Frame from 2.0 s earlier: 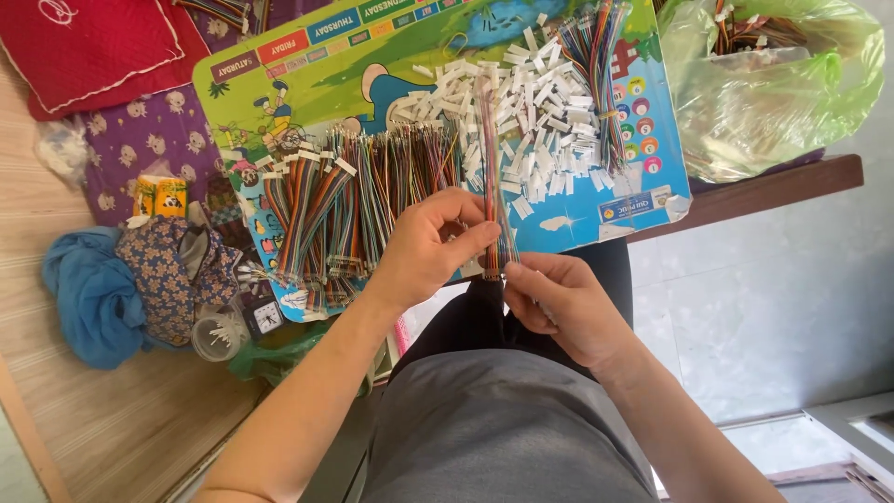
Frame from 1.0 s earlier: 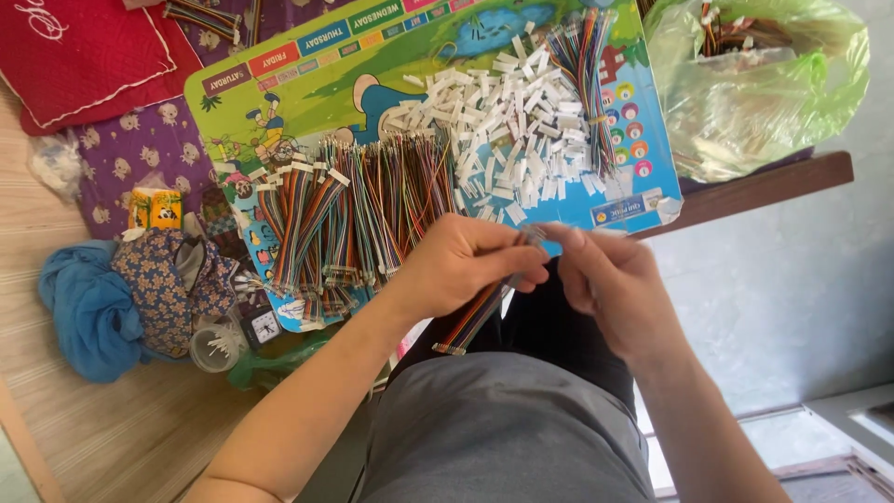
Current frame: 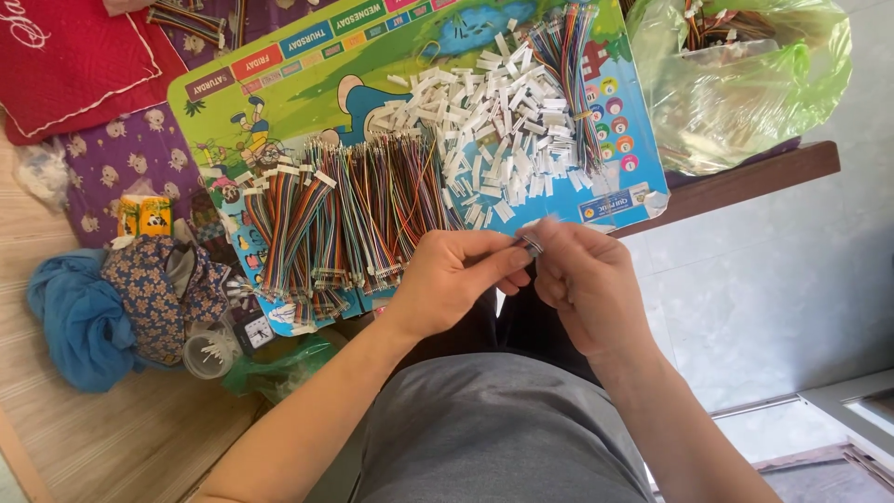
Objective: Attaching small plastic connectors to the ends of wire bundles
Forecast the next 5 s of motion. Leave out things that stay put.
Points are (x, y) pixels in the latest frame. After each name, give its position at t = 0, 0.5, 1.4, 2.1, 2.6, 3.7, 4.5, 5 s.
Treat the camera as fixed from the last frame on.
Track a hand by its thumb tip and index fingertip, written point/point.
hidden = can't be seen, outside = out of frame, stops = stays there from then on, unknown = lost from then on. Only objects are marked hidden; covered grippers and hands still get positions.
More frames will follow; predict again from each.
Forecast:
multicolored wire bundle: (515, 250) (514, 275) (518, 302) (505, 284) (505, 285) (500, 272) (467, 284) (418, 281)
small white plastic connector: hidden (529, 253) (510, 280) (518, 281) (518, 282) (516, 269) (511, 272) (506, 271)
handful of white connectors: (569, 287) (560, 288) (557, 280) (565, 279) (570, 277) (566, 276) (562, 270) (555, 270)
left hand: (526, 258)/(532, 257) (518, 283)/(523, 286) (516, 314)/(518, 317) (503, 294)/(505, 300) (503, 299)/(503, 304) (496, 279)/(500, 291) (490, 253)/(489, 270) (491, 257)/(484, 276)
right hand: (544, 220)/(531, 245) (529, 262)/(518, 234) (520, 295)/(509, 279) (529, 287)/(517, 273) (525, 289)/(517, 272) (516, 278)/(514, 266) (514, 283)/(509, 269) (505, 282)/(501, 266)

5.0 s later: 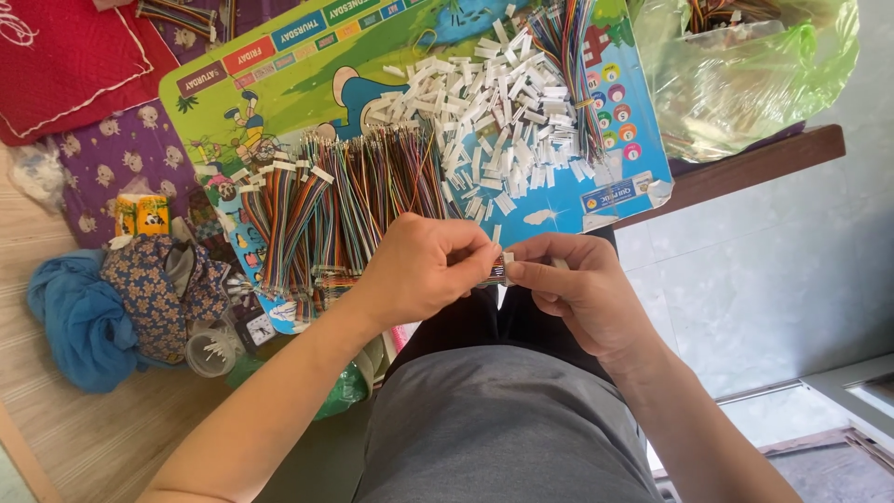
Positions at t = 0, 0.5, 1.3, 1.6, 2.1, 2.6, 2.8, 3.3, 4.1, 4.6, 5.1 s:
multicolored wire bundle: (419, 278) (413, 274) (411, 270) (405, 276) (411, 274) (406, 276) (410, 271) (419, 258) (416, 266) (285, 226) (276, 229)
small white plastic connector: (508, 265) (512, 263) (504, 269) (503, 270) (507, 269) (500, 269) (495, 267) (505, 261) (505, 256) (286, 170) (284, 167)
handful of white connectors: (559, 264) (563, 267) (551, 271) (552, 272) (551, 271) (546, 270) (541, 272) (552, 263) (552, 263) (562, 278) (543, 290)
left hand: (493, 252)/(486, 271) (496, 251)/(487, 277) (489, 268)/(478, 290) (493, 269)/(482, 298) (491, 264)/(481, 276) (488, 265)/(478, 276) (486, 263)/(477, 275) (488, 246)/(484, 254) (488, 266)/(476, 278) (289, 192)/(295, 204) (384, 268)/(381, 260)
right hand: (508, 276)/(503, 261) (512, 275)/(510, 262) (500, 272)/(499, 263) (503, 280)/(501, 270) (503, 277)/(501, 267) (498, 278)/(495, 268) (494, 279)/(493, 270) (505, 272)/(503, 261) (502, 265)/(500, 253) (546, 227)/(519, 235) (522, 243)/(497, 246)

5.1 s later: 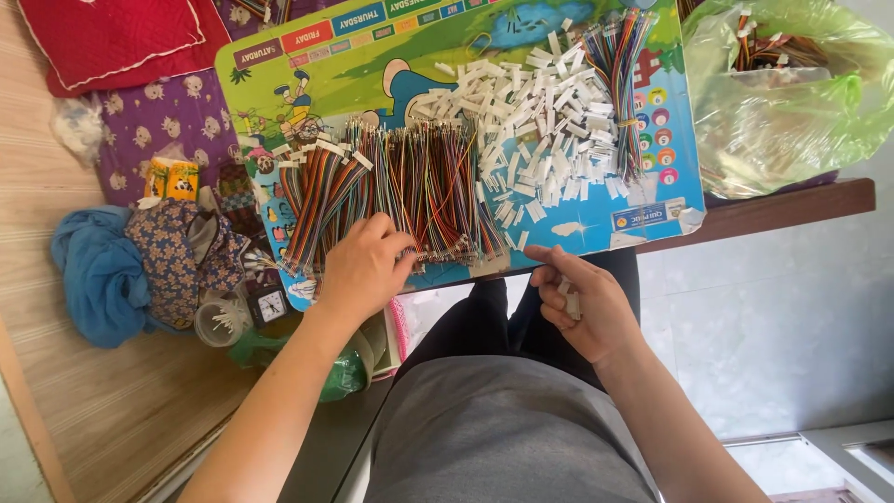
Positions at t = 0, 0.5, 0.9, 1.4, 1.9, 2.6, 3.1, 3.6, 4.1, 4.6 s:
multicolored wire bundle: hidden hidden (460, 217) (507, 226) (505, 183) (502, 207) (511, 227) (529, 294) (527, 305) (548, 229)
left hand: (412, 256)/(411, 249) (411, 257)/(411, 232) (481, 271)/(481, 258) (512, 244)/(539, 226) (536, 246)/(550, 235) (527, 190)/(536, 206) (501, 153)/(516, 156) (570, 262)/(575, 266) (565, 265)/(565, 270) (566, 240)/(568, 246)
right hand: (556, 249)/(528, 250) (541, 249)/(517, 248) (486, 236)/(470, 248) (532, 268)/(518, 296) (530, 265)/(529, 296) (528, 283)/(532, 317) (534, 307)/(527, 332) (560, 228)/(553, 232) (580, 211)/(567, 259) (566, 204)/(556, 213)

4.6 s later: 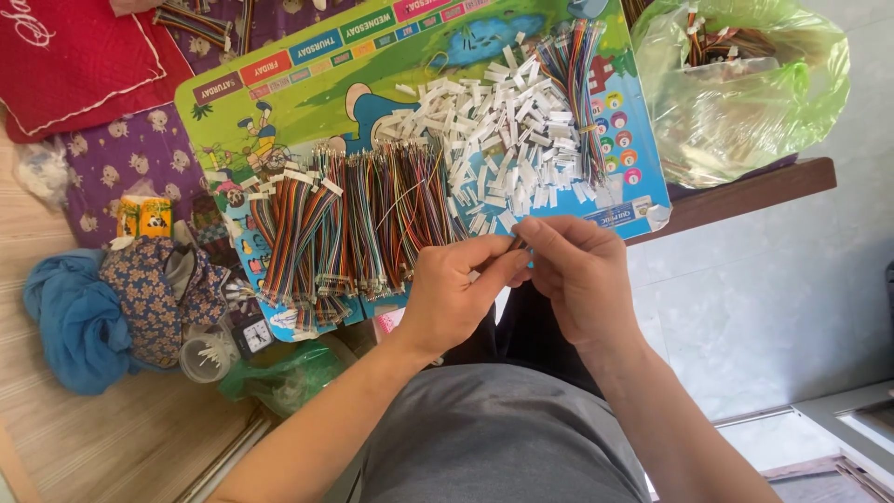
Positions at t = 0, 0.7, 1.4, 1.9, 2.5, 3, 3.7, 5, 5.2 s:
multicolored wire bundle: (508, 249) (492, 239) (507, 267) (520, 297) (455, 315) (451, 310) (503, 299) (455, 279) (452, 274)
small white plastic connector: hidden hidden (531, 280) (527, 279) (529, 292) (528, 293) (525, 296) (506, 268) (512, 265)
handful of white connectors: hidden (543, 278) (555, 281) (565, 284) hidden hidden hidden hidden hidden
left hand: (527, 259)/(529, 264) (500, 246)/(505, 252) (512, 277)/(515, 284) (527, 309)/(529, 311) (518, 312)/(515, 317) (513, 311)/(515, 315) (507, 306)/(509, 310) (493, 257)/(497, 273) (484, 240)/(499, 243)
right hand: (523, 224)/(515, 233) (536, 253)/(513, 209) (524, 282)/(526, 266) (533, 297)/(515, 248) (536, 302)/(519, 285) (540, 301)/(522, 283) (531, 300)/(519, 288) (505, 278)/(501, 261) (512, 274)/(505, 260)

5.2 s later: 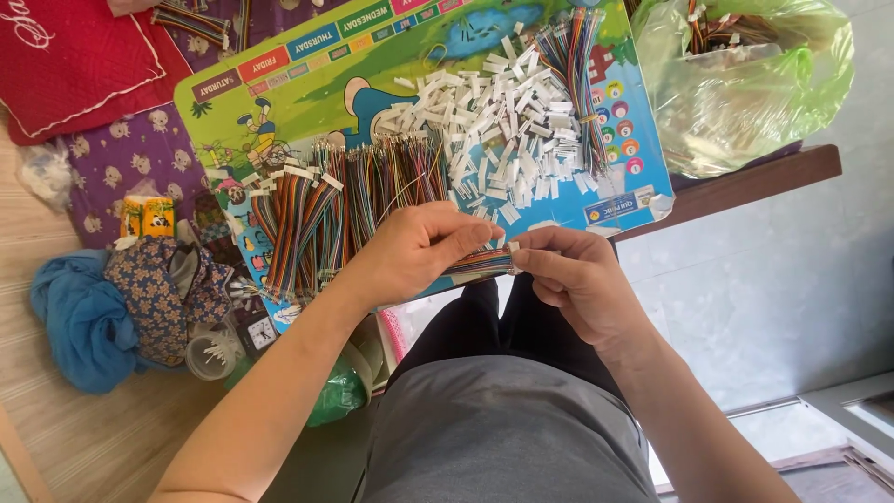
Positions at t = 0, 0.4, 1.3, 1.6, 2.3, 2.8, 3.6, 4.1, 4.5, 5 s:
multicolored wire bundle: (454, 264) (455, 270) (458, 276) (427, 280) (419, 282) (425, 272) (436, 270) (436, 273) (429, 278) (435, 271)
small white plastic connector: (514, 254) (515, 255) (537, 263) (528, 269) (518, 275) (527, 262) (526, 269) (525, 271) (521, 263) (519, 252)
left hand: (485, 228)/(500, 232) (491, 251)/(493, 246) (511, 266)/(514, 275) (502, 271)/(505, 279) (504, 273)/(502, 298) (500, 272)/(494, 286) (505, 278)/(492, 291) (502, 280)/(494, 294) (503, 271)/(500, 287) (503, 258)/(499, 270)
right hand: (514, 263)/(507, 249) (515, 265)/(508, 249) (536, 270)/(528, 257) (525, 276)/(521, 266) (515, 277)/(513, 270) (529, 271)/(524, 259) (528, 274)/(519, 266) (527, 276)/(519, 269) (515, 266)/(513, 254) (518, 255)/(512, 245)

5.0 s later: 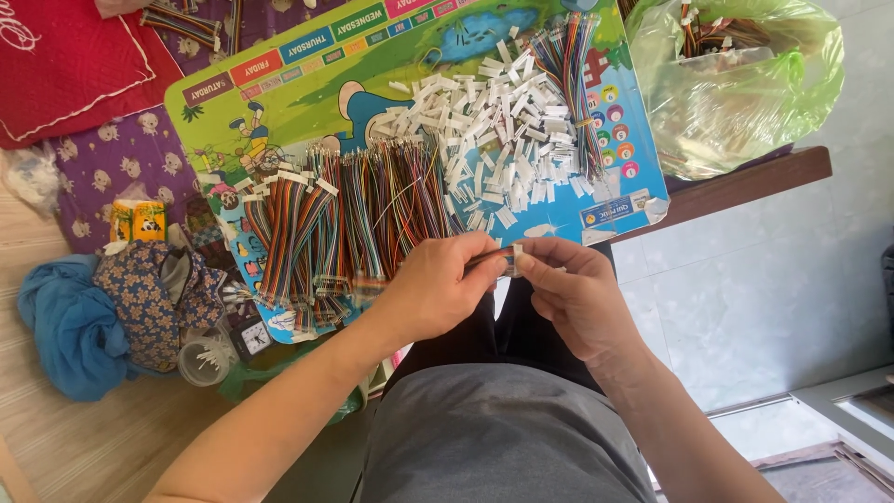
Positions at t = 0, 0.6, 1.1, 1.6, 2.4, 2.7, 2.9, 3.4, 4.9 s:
multicolored wire bundle: (433, 277) (425, 250) (445, 253) (389, 272) (291, 228) hidden hidden hidden hidden
multicolored wire bundle: hidden hidden hidden hidden hidden (437, 240) (481, 224) (485, 193) (498, 301)
small white plastic connector: (518, 257) (518, 257) (520, 260) (446, 232) (300, 168) stops
left hand: (502, 263)/(498, 275) (494, 264)/(481, 275) (494, 273)/(480, 276) (447, 260)/(434, 267) (370, 280)/(364, 270) (436, 301)/(425, 266) (442, 282)/(464, 256) (506, 258)/(497, 247) (529, 251)/(538, 247)
right hand: (517, 260)/(510, 249) (521, 265)/(514, 254) (521, 269)/(515, 258) (512, 265)/(504, 259) (499, 266)/(487, 267) (446, 285)/(437, 306) (476, 286)/(479, 310) (515, 278)/(496, 291) (510, 231)/(505, 226)

